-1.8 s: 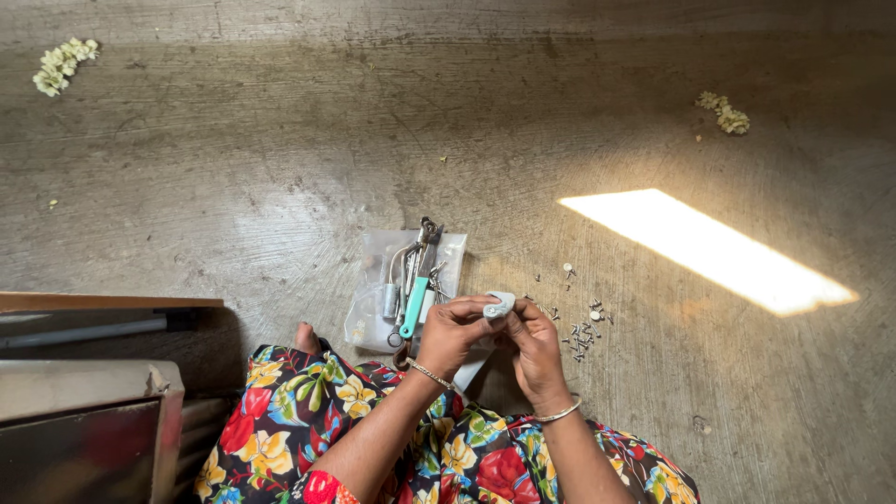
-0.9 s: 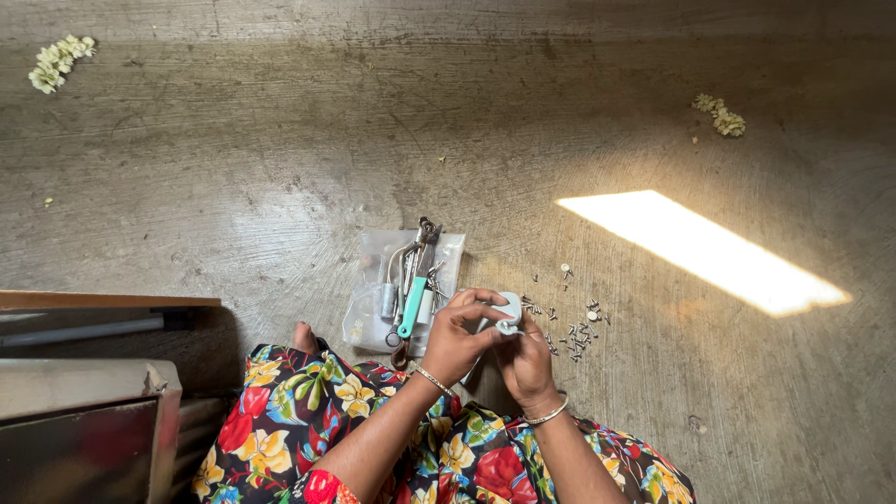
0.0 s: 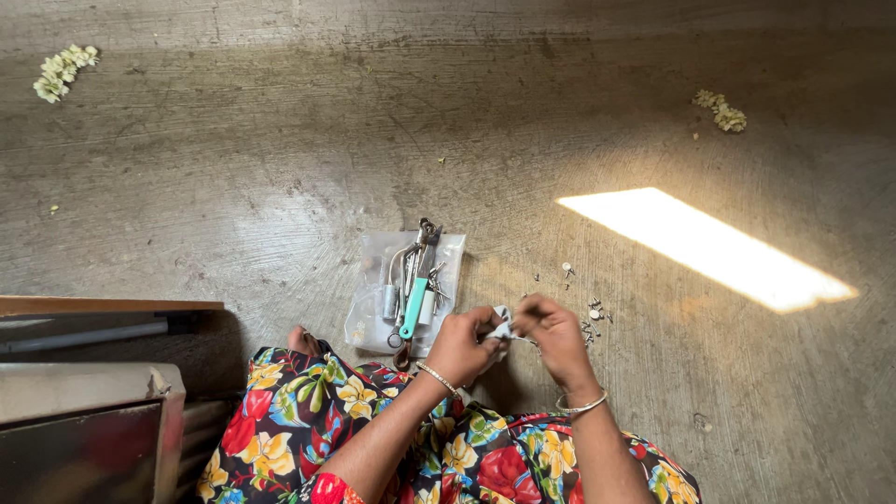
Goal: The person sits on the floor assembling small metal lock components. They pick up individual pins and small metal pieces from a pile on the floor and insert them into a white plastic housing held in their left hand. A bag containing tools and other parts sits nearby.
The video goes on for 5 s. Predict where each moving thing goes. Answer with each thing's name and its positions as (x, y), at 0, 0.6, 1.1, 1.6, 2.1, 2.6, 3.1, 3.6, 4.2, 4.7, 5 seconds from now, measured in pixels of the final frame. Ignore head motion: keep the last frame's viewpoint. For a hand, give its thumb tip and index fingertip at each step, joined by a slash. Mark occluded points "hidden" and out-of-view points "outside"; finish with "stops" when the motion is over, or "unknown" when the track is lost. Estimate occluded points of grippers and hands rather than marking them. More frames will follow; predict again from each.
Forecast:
light grey cloth: (498, 333) (481, 377) (487, 367) (516, 355) (499, 346) (501, 348) (497, 343) (486, 334) stops
small metal screw: (519, 337) (453, 305) hidden hidden hidden hidden hidden hidden hidden hidden hidden
left hand: (501, 346)/(500, 334) (517, 456)/(531, 418) (517, 431)/(514, 413) (518, 339)/(525, 333) (493, 305)/(502, 322) (495, 308)/(501, 330) (495, 323)/(491, 286) (483, 311)/(477, 279) (483, 311)/(481, 279) (482, 313)/(482, 282) (480, 309)/(476, 276)
right hand: (519, 315)/(518, 310) (472, 321)/(471, 302) (543, 298)/(542, 290) (537, 316)/(529, 306) (552, 301)/(549, 296) (536, 297)/(539, 296) (511, 313)/(511, 304) (502, 308)/(503, 303) (502, 308)/(504, 304) (508, 300)/(509, 295) (510, 297)/(512, 290)

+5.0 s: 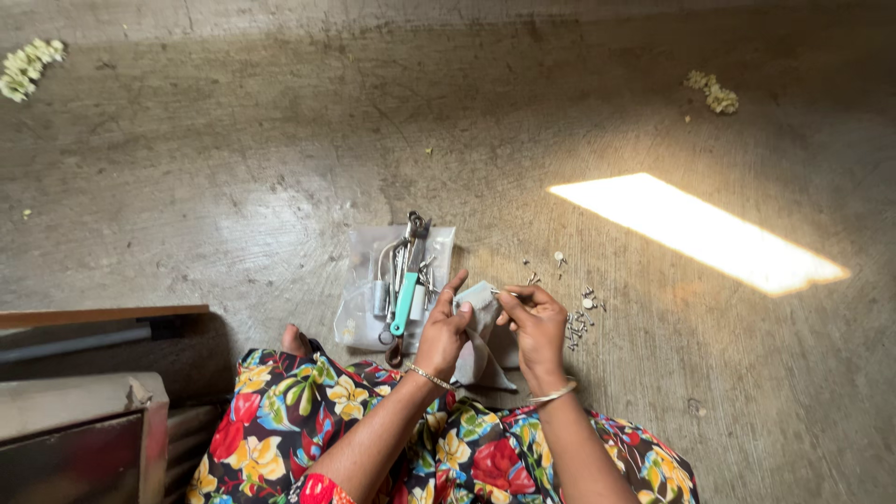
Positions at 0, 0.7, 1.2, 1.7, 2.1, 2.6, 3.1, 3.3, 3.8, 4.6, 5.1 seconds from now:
light grey cloth: (479, 330) (466, 303) (462, 302) (464, 304) (462, 301) (473, 314) (474, 319) (474, 316) (477, 325) (485, 331) (485, 335)
small metal screw: (500, 293) hidden hidden hidden hidden hidden hidden hidden (494, 320) (486, 309) (484, 309)
left hand: (471, 307)/(467, 274) (476, 301)/(455, 267) (475, 301)/(454, 270) (480, 305)/(450, 265) (479, 303)/(448, 261) (477, 320)/(470, 277) (468, 324)/(462, 270) (476, 317)/(476, 302) (477, 322)/(492, 312) (487, 313)/(479, 303) (485, 315)/(477, 292)
right hand: (501, 295)/(503, 288) (486, 304)/(497, 293) (482, 309)/(494, 290) (483, 300)/(492, 290) (488, 307)/(491, 291) (482, 318)/(485, 309) (483, 311)/(487, 303) (489, 302)/(490, 301) (498, 313)/(494, 306) (494, 311)/(500, 302) (491, 312)/(491, 309)

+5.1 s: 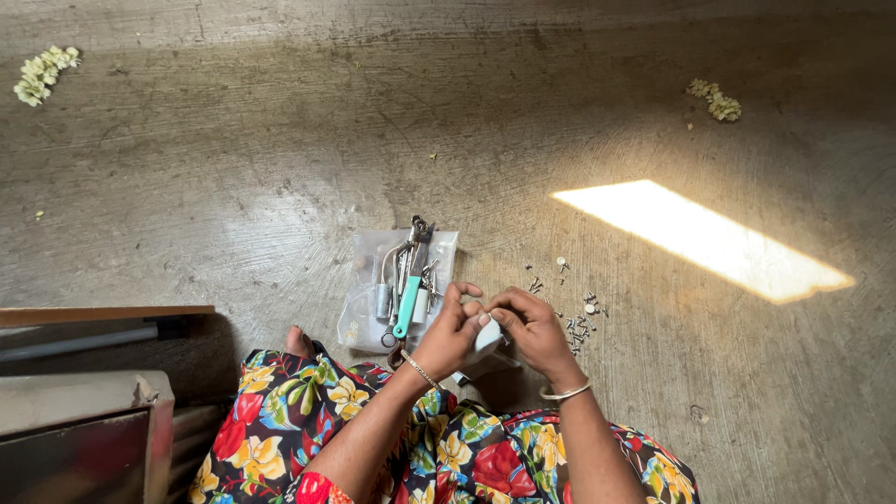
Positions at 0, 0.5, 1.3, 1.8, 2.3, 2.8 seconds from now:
left hand: (487, 317)/(479, 294) (482, 321)/(468, 288) (486, 316)/(474, 287) (491, 323)/(482, 297) (487, 316)/(482, 299) (483, 369)/(485, 348)
right hand: (493, 314)/(493, 311) (495, 316)/(490, 313) (489, 295)/(494, 307) (491, 300)/(498, 314) (489, 297)/(501, 318) (542, 279)/(538, 290)

